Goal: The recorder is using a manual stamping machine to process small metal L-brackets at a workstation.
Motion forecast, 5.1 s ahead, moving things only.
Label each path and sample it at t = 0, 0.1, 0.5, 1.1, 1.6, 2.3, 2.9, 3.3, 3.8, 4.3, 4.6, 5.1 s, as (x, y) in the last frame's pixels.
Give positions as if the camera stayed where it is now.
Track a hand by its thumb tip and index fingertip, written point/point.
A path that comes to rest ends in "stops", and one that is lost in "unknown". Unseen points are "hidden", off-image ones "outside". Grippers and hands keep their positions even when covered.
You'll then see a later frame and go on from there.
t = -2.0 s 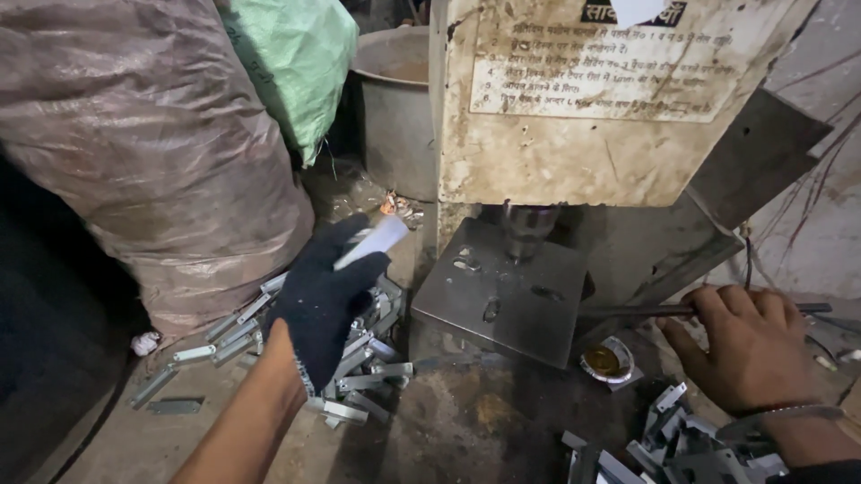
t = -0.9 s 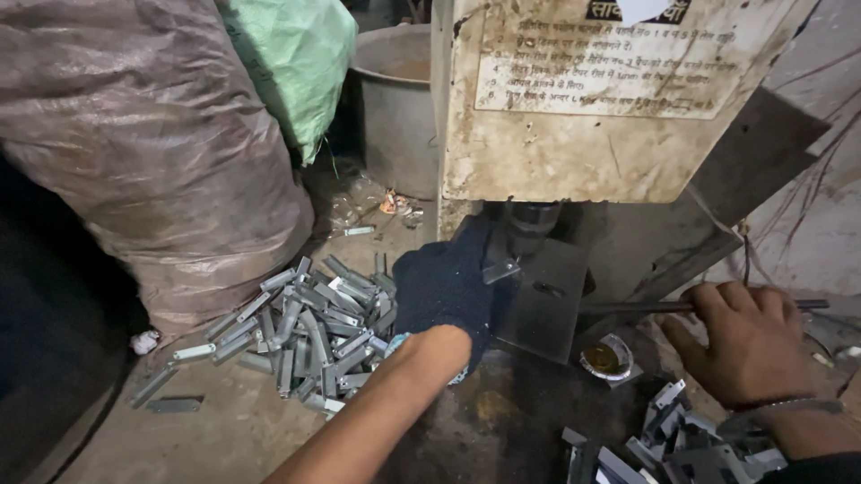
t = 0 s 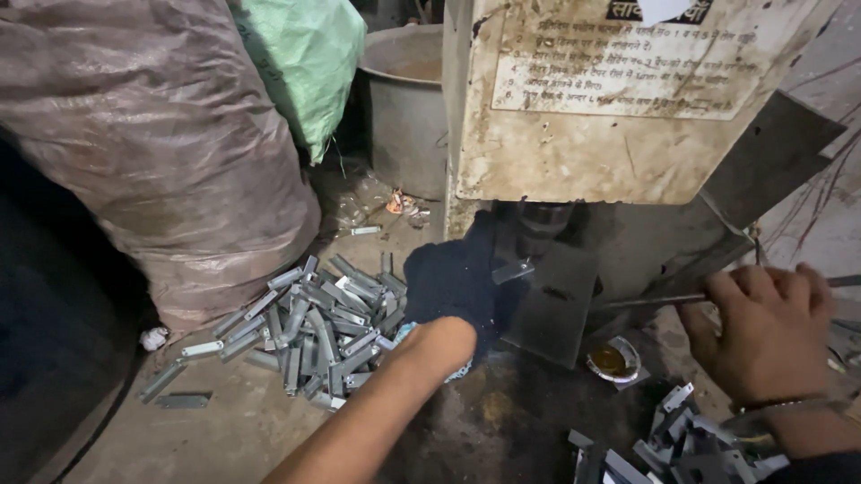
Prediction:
long metal machine lever: (720, 294) (720, 294) (687, 329) (673, 334) (648, 354) (737, 289) (737, 290) (734, 288) (723, 296) (687, 324) (690, 326) (665, 342)
small metal L-bracket: (510, 272) (510, 270) (511, 269) (510, 260) (509, 256) (498, 251) (498, 271) (499, 298) (500, 262) (501, 254) stops
left hand: (518, 285)/(483, 218) (522, 283)/(483, 218) (513, 284)/(485, 224) (512, 275)/(491, 233) (508, 273)/(493, 224) (492, 272)/(457, 203) (501, 293)/(473, 212) (505, 308)/(477, 222) (498, 272)/(482, 204) (502, 260)/(475, 200) (499, 261)/(475, 209) (497, 259)/(475, 237)
right hand: (692, 319)/(713, 292) (691, 316)/(713, 289) (651, 357)/(679, 321) (647, 368)/(671, 329) (634, 400)/(653, 357) (687, 312)/(723, 251) (684, 313)/(719, 243) (681, 315)/(713, 245) (669, 329)/(701, 255) (646, 375)/(675, 291) (637, 375)/(675, 292) (639, 388)/(663, 328)

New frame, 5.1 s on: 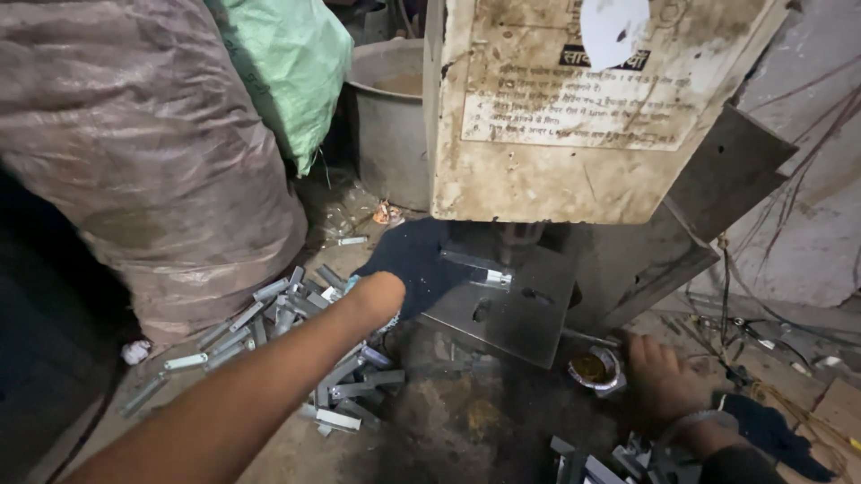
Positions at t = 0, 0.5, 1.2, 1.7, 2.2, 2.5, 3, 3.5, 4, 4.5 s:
long metal machine lever: (635, 350) (681, 321) (693, 298) (693, 298) (693, 298) (693, 298) (693, 298) (674, 325) (643, 339) (625, 356)
small metal L-bracket: (478, 268) (477, 275) (476, 278) (379, 331) (348, 360) (322, 384) (260, 443) hidden hidden hidden
small metal L-bracket: hidden hidden hidden hidden hidden (572, 430) (475, 316) (485, 281) (480, 272) (478, 269)
left hand: (472, 274)/(452, 252) (482, 279)/(467, 240) (468, 284)/(452, 228) (358, 289)/(357, 273) (356, 306)/(313, 278) (445, 334)/(452, 322) (485, 329)/(480, 295) (477, 304)/(468, 263) (479, 282)/(475, 234) (471, 280)/(474, 248)
right hand: (612, 394)/(634, 336) (646, 340)/(658, 315) (584, 483)/(576, 459) unknown

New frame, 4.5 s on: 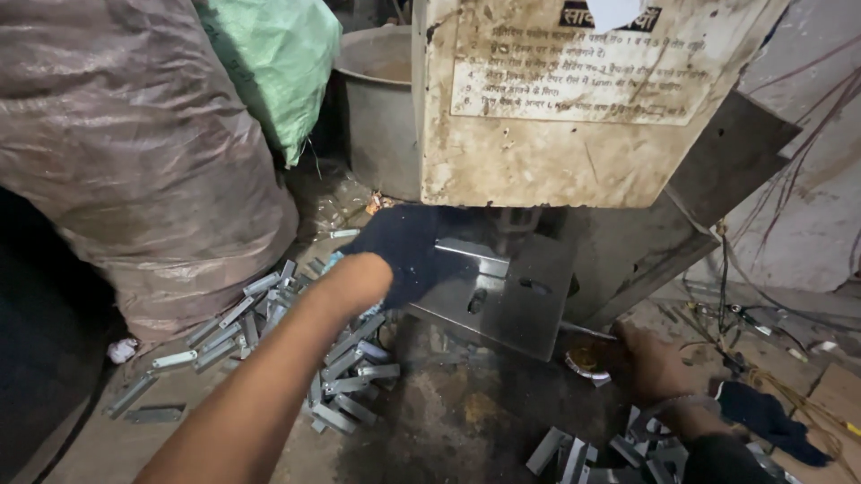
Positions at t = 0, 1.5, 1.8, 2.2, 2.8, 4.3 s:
long metal machine lever: (626, 343) (693, 292) (638, 330) (627, 343) (626, 343) (696, 296)
right hand: (607, 351)/(610, 338) (650, 310)/(664, 293) (619, 339)/(622, 329) (609, 348)/(616, 342) (605, 350)/(613, 342) (655, 316)/(670, 301)

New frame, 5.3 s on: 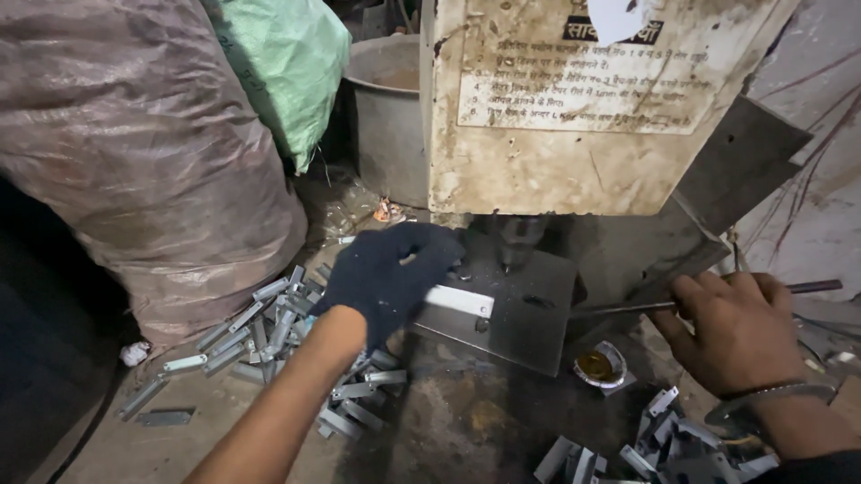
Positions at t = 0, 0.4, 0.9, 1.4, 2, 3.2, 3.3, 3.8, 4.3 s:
long metal machine lever: (704, 300) (703, 301) (704, 304) (702, 304) (660, 337) (703, 303) (702, 307) stops
small metal L-bracket: (460, 300) (467, 275) (489, 292) (492, 289) (488, 272) (482, 267) (479, 267) (474, 276) (374, 241)
left hand: (464, 271)/(456, 257) (476, 284)/(455, 274) (485, 307)/(467, 289) (486, 303)/(470, 287) (473, 281)/(462, 253) (472, 271)/(461, 243) (468, 272)/(460, 246) (466, 286)/(445, 253) (381, 235)/(384, 212)
right hand: (663, 321)/(682, 296) (662, 323)/(679, 297) (663, 327)/(686, 312) (661, 323)/(681, 301) (637, 354)/(652, 342) (663, 322)/(684, 307) (660, 322)/(682, 308) (660, 325)/(681, 305) (657, 326)/(677, 302)

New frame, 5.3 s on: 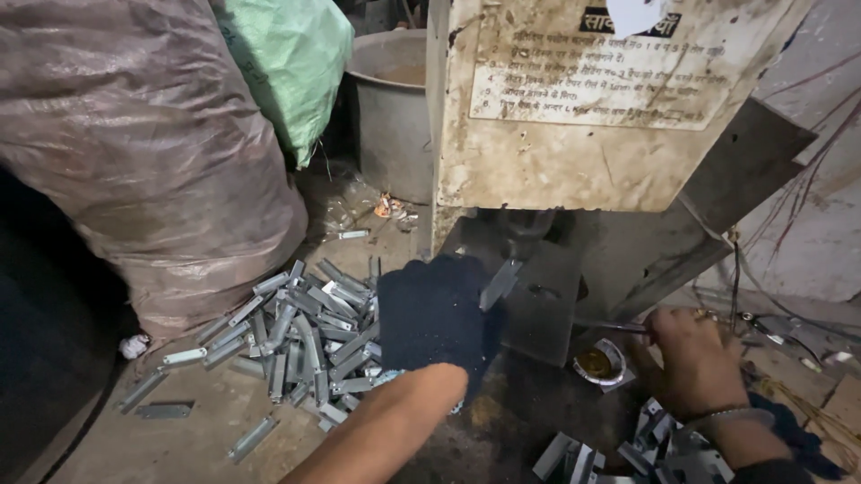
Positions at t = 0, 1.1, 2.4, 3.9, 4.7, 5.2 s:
long metal machine lever: (659, 331) (634, 350) (694, 306) (655, 332) (635, 346) (701, 296)
small metal L-bracket: (499, 284) (481, 266) (469, 285) (484, 264) stops
left hand: (487, 292)/(463, 278) (467, 267)/(451, 243) (461, 291)/(464, 253) (468, 273)/(465, 243) (468, 278)/(452, 250) (466, 275)/(464, 245)
right hand: (635, 349)/(653, 338) (617, 367)/(624, 342) (650, 327)/(674, 310) (620, 357)/(648, 330) (617, 368)/(629, 345) (665, 342)/(674, 314)

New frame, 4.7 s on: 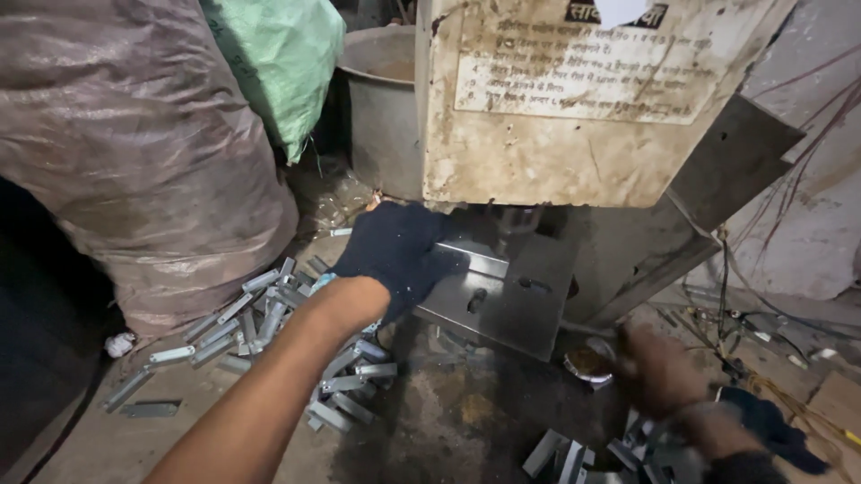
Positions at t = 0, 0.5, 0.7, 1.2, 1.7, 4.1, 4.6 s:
long metal machine lever: (630, 337) (697, 285) (697, 285) (697, 285) (674, 303) (697, 281) (697, 281)
small metal L-bracket: (474, 258) (470, 256) (472, 255) (470, 254) (473, 259) (454, 269) hidden
left hand: (460, 269)/(444, 241) (458, 267)/(456, 237) (461, 265)/(454, 237) (458, 269)/(453, 239) (474, 278)/(443, 251) (436, 273)/(422, 249) (321, 357)/(328, 341)
right hand: (611, 359)/(623, 336) (659, 332)/(668, 304) (608, 416)/(605, 402) (655, 414)/(664, 396) (641, 344)/(660, 302) unknown

